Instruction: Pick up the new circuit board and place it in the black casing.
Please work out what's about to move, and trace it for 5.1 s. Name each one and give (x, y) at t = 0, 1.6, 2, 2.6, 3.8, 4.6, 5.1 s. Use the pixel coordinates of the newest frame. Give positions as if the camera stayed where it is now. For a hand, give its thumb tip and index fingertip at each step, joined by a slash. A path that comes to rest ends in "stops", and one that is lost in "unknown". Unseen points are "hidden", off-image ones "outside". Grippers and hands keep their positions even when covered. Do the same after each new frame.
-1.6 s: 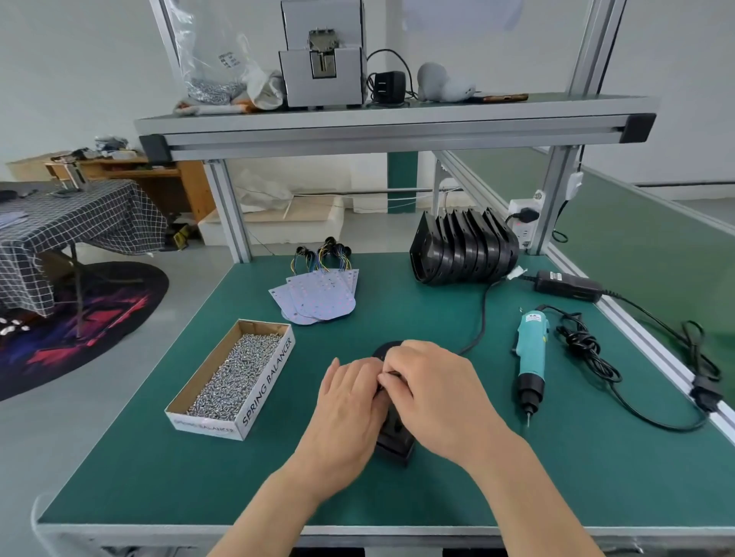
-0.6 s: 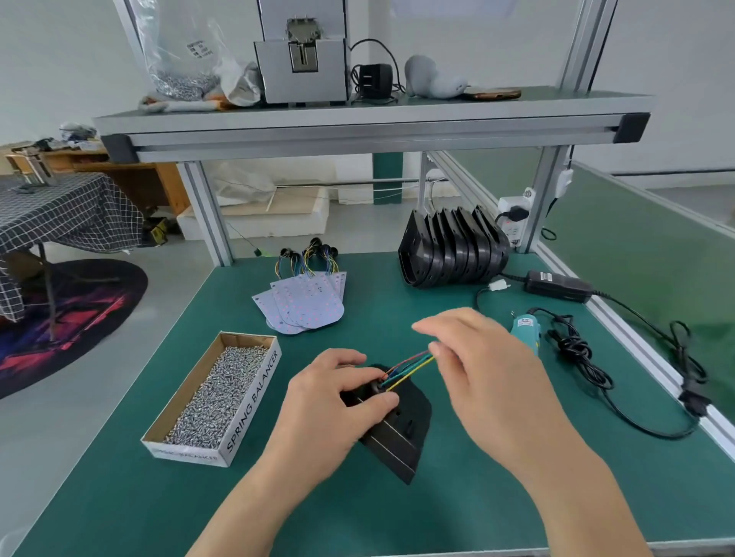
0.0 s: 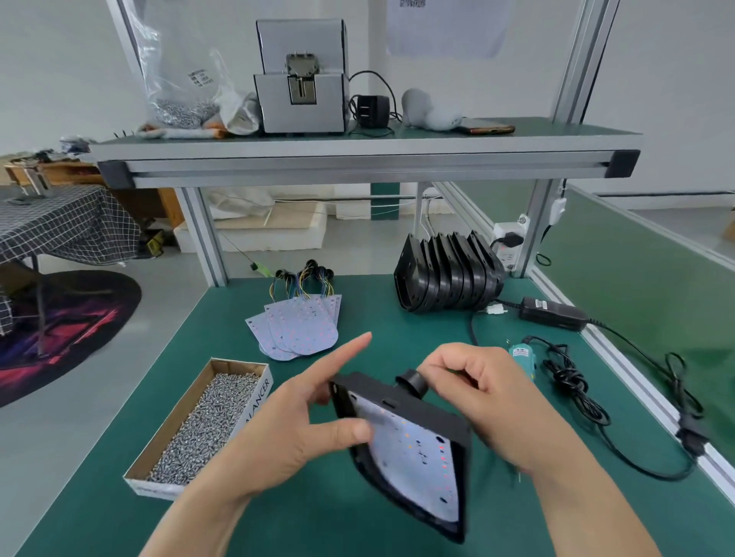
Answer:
black plastic casing: (402, 450) (338, 421) (339, 417) (392, 434) (400, 470) (375, 445) (365, 427)
white LED circuit board: (408, 456) hidden hidden (376, 445) (396, 473) (374, 445) (365, 430)
right hand: (418, 367)/(430, 395) (385, 393)/(386, 368) (390, 388)/(389, 360) (397, 399)/(388, 379) (408, 424)/(401, 405) (377, 432)/(385, 369) (401, 422)/(414, 451)

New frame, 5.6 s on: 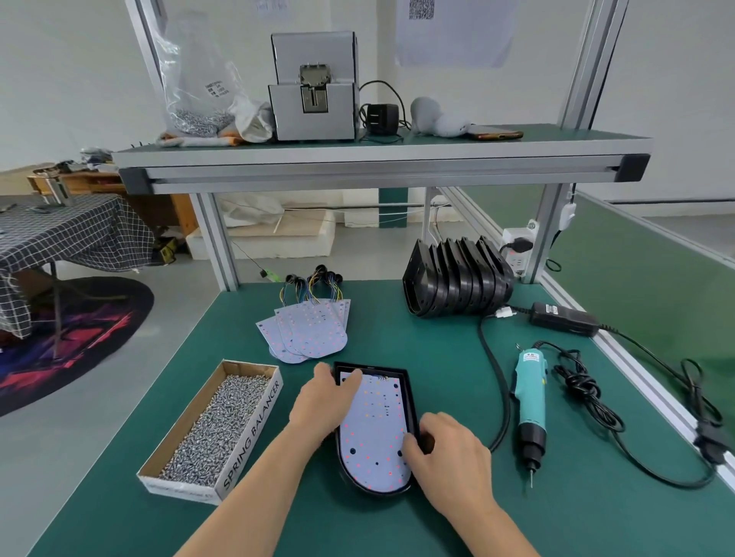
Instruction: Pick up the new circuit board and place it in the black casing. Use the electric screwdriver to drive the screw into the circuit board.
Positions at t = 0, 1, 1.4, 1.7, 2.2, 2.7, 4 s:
teal electric screwdriver: (531, 402) (531, 402) (531, 402) (531, 402) (531, 402) (531, 402) (546, 383)
left hand: (354, 370)/(335, 381) (223, 397)/(227, 409) (222, 392)/(227, 391) (226, 401)/(226, 398) (217, 385)/(224, 382) (293, 389)/(298, 383) (378, 400)/(387, 388)
right hand: (408, 433)/(434, 448) (412, 436)/(438, 450) (412, 437)/(439, 450) (412, 437)/(438, 450) (412, 436)/(439, 448) (415, 437)/(439, 451) (528, 386)/(528, 388)

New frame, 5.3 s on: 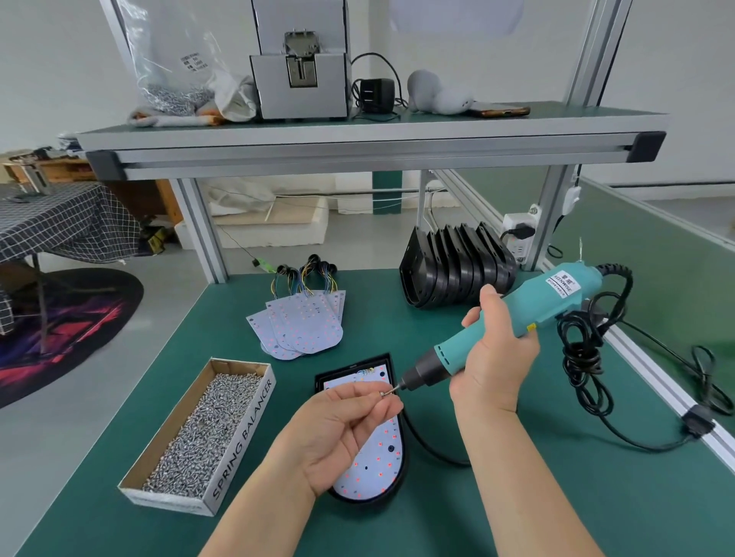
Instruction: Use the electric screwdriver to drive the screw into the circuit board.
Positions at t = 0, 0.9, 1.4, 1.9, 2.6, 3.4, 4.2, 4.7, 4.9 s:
black plastic casing: (363, 430) (363, 430) (363, 430) (364, 431) (378, 432) (377, 432) (377, 431) (360, 430) (360, 430)
teal electric screwdriver: (505, 322) (517, 327) (513, 327) (521, 312) (463, 306) (437, 304) (448, 303) (527, 340) (520, 343)
small silver screw: (386, 394) (394, 392) (391, 387) (395, 381) hidden hidden hidden hidden hidden
left hand: (381, 405)/(390, 397) (388, 406)/(396, 395) (382, 396)/(393, 387) (363, 383)/(362, 368) (393, 400)/(381, 381) (393, 401)/(382, 384) (392, 400)/(379, 389) (361, 411)/(374, 389) (360, 424)/(373, 408)
right hand: (486, 288)/(494, 306) (495, 293)/(501, 310) (489, 294)/(500, 310) (494, 282)/(504, 298) (436, 289)/(441, 303) (411, 292)/(422, 308) (416, 288)/(425, 307) (497, 303)/(503, 320) (491, 304)/(498, 320)

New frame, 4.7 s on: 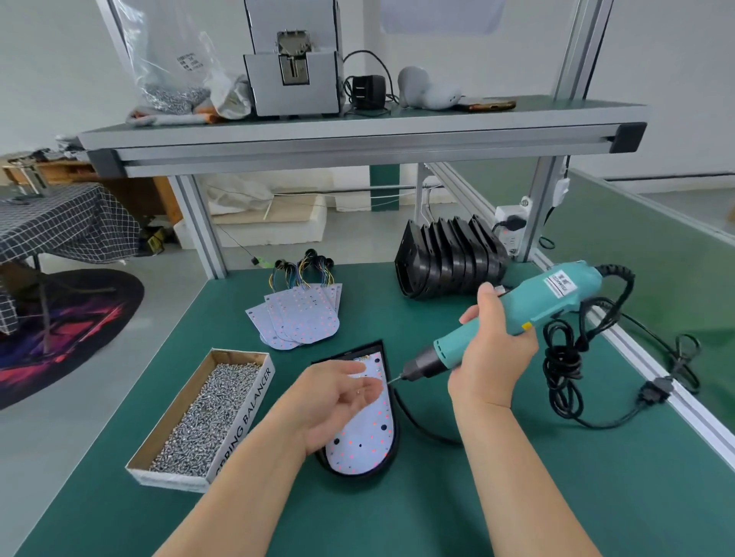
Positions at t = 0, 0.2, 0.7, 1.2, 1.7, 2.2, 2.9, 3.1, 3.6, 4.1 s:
black plastic casing: (357, 411) (357, 411) (357, 411) (357, 411) (357, 411) (357, 411) (357, 411) (354, 411) (374, 410) (374, 410)
teal electric screwdriver: (508, 318) (500, 320) (469, 336) (471, 333) (475, 333) (491, 328) (484, 327) (464, 331) (446, 339) (432, 343)
small silver screw: hidden hidden (358, 411) (365, 409) (364, 407) (364, 404) (362, 405) (367, 424) (382, 438) (373, 442)
left hand: (356, 394)/(369, 373) (355, 406)/(367, 391) (360, 404)/(359, 402) (366, 401)/(369, 401) (363, 395)/(363, 392) (344, 387)/(364, 393) (312, 369)/(333, 406) (337, 392)/(287, 410) (363, 405)/(357, 398) (363, 404)/(357, 400)
right hand: (482, 286)/(488, 303) (475, 287)/(482, 302) (444, 301)/(448, 307) (442, 303)/(442, 317) (441, 305)/(439, 325) (459, 297)/(460, 312) (453, 297)/(454, 311) (428, 307)/(430, 325) (411, 324)/(417, 341) (399, 328)/(406, 346)

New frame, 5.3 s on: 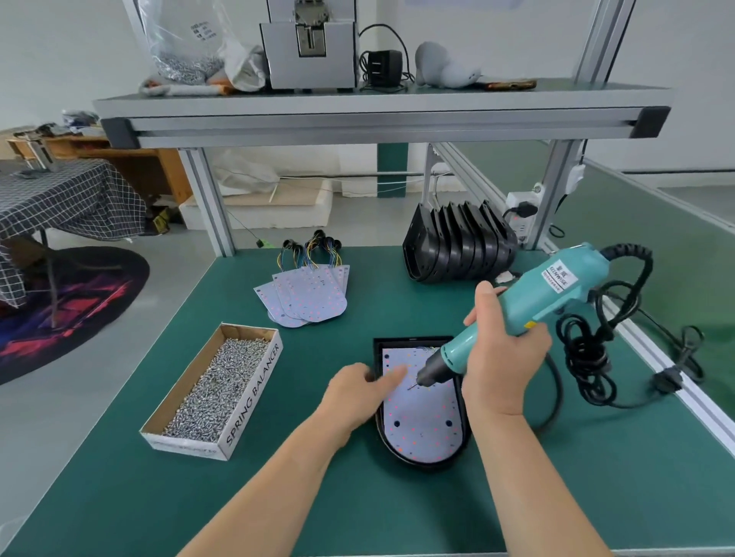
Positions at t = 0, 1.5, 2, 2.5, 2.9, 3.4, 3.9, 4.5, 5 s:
teal electric screwdriver: (514, 310) (525, 314) (529, 314) (536, 313) (537, 302) (488, 280) (448, 273) (438, 271) (435, 274)
small silver screw: hidden (392, 381) (395, 381) (402, 379) (401, 371) (405, 356) (391, 356) hidden hidden
left hand: (401, 368)/(371, 391) (392, 386)/(397, 387) (398, 385)/(407, 386) (402, 381)/(401, 387) (357, 359)/(378, 378) (413, 381)/(383, 383) (411, 380)/(406, 376) stops
right hand: (484, 284)/(483, 305) (495, 280)/(497, 299) (500, 281)/(497, 299) (512, 277)/(511, 286) (503, 271)/(504, 287) (457, 258)/(458, 275) (420, 258)/(425, 282) (408, 259)/(419, 282) (403, 266)/(416, 287)

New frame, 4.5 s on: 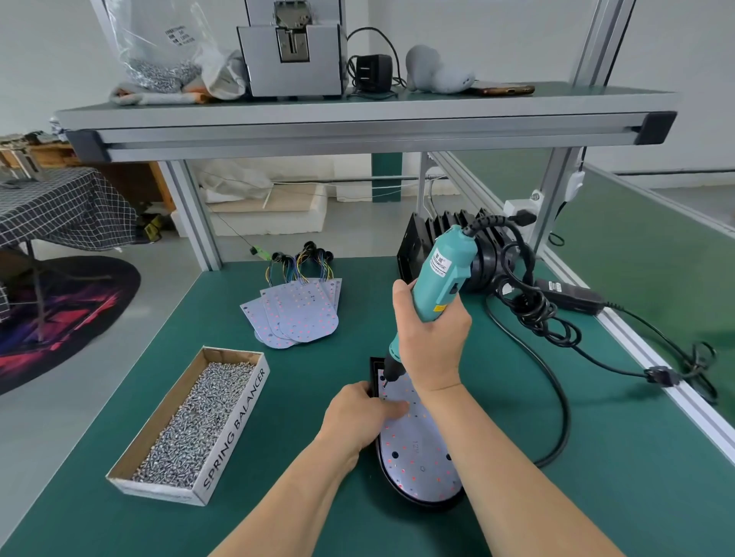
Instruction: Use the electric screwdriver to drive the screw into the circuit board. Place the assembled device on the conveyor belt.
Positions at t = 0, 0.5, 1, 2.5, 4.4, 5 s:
black plastic casing: (416, 433) (415, 434) (411, 419) (421, 414) hidden outside
white LED circuit board: (416, 436) (414, 440) (411, 422) (423, 417) hidden outside
teal electric screwdriver: (434, 294) (430, 296) (565, 315) (568, 365) stops
left hand: (405, 408)/(403, 400) (407, 408)/(398, 404) (386, 394)/(386, 399) (366, 363)/(366, 407) unknown
right hand: (401, 281)/(413, 303) (396, 287)/(410, 310) (534, 290)/(555, 308) (439, 406)/(440, 404) unknown

